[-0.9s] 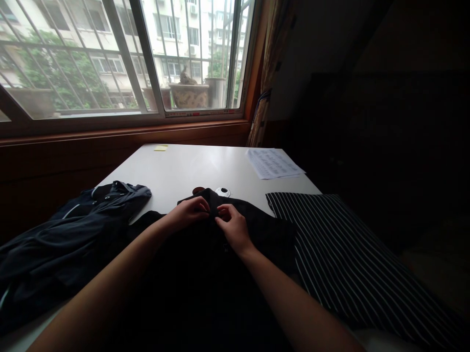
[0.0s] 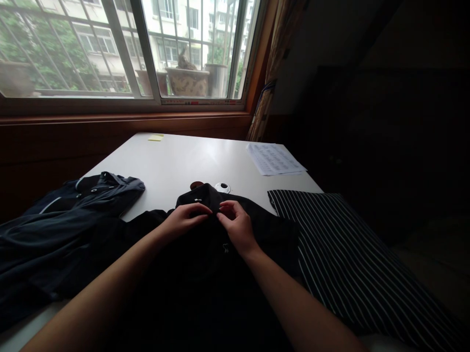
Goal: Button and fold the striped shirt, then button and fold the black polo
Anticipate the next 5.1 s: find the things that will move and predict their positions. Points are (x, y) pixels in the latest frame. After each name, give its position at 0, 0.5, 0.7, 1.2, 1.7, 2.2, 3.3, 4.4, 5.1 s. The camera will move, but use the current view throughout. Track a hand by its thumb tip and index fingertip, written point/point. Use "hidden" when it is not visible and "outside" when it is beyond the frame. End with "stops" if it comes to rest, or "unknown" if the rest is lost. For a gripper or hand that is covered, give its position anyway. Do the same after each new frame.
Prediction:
right hand: (219, 213)/(221, 206) (218, 214)/(219, 206) (218, 214)/(217, 207) (215, 217)/(214, 207) (212, 220)/(212, 207) (211, 220)/(214, 209) (211, 222)/(214, 211) (212, 221)/(206, 217) (210, 222)/(206, 217)

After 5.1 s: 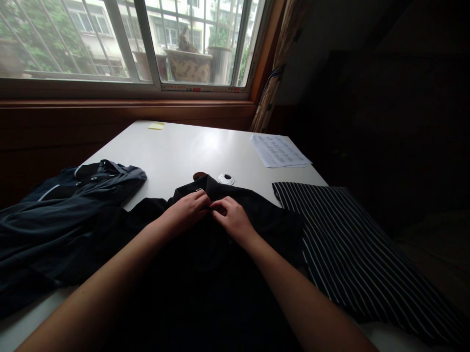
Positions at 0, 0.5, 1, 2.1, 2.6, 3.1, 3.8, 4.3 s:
right hand: (214, 212)/(210, 208) (214, 210)/(210, 208) (214, 205)/(212, 207) (216, 203)/(212, 205) (216, 202)/(213, 204) (215, 206)/(212, 203) stops

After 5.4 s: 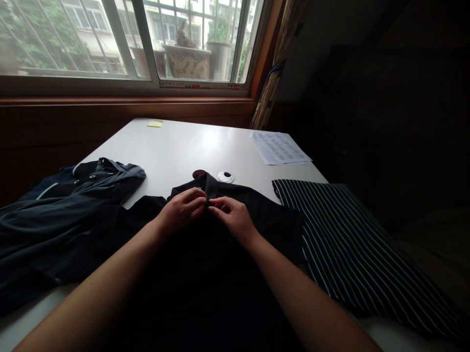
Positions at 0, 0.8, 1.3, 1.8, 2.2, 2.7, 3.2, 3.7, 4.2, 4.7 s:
left hand: (205, 206)/(208, 205) (204, 203)/(209, 201) (204, 202)/(208, 201) (204, 204)/(209, 202) (202, 205)/(207, 204) (203, 205)/(205, 205) (203, 203)/(204, 192) (205, 204)/(205, 191) (207, 204)/(206, 190) (206, 201)/(206, 195)

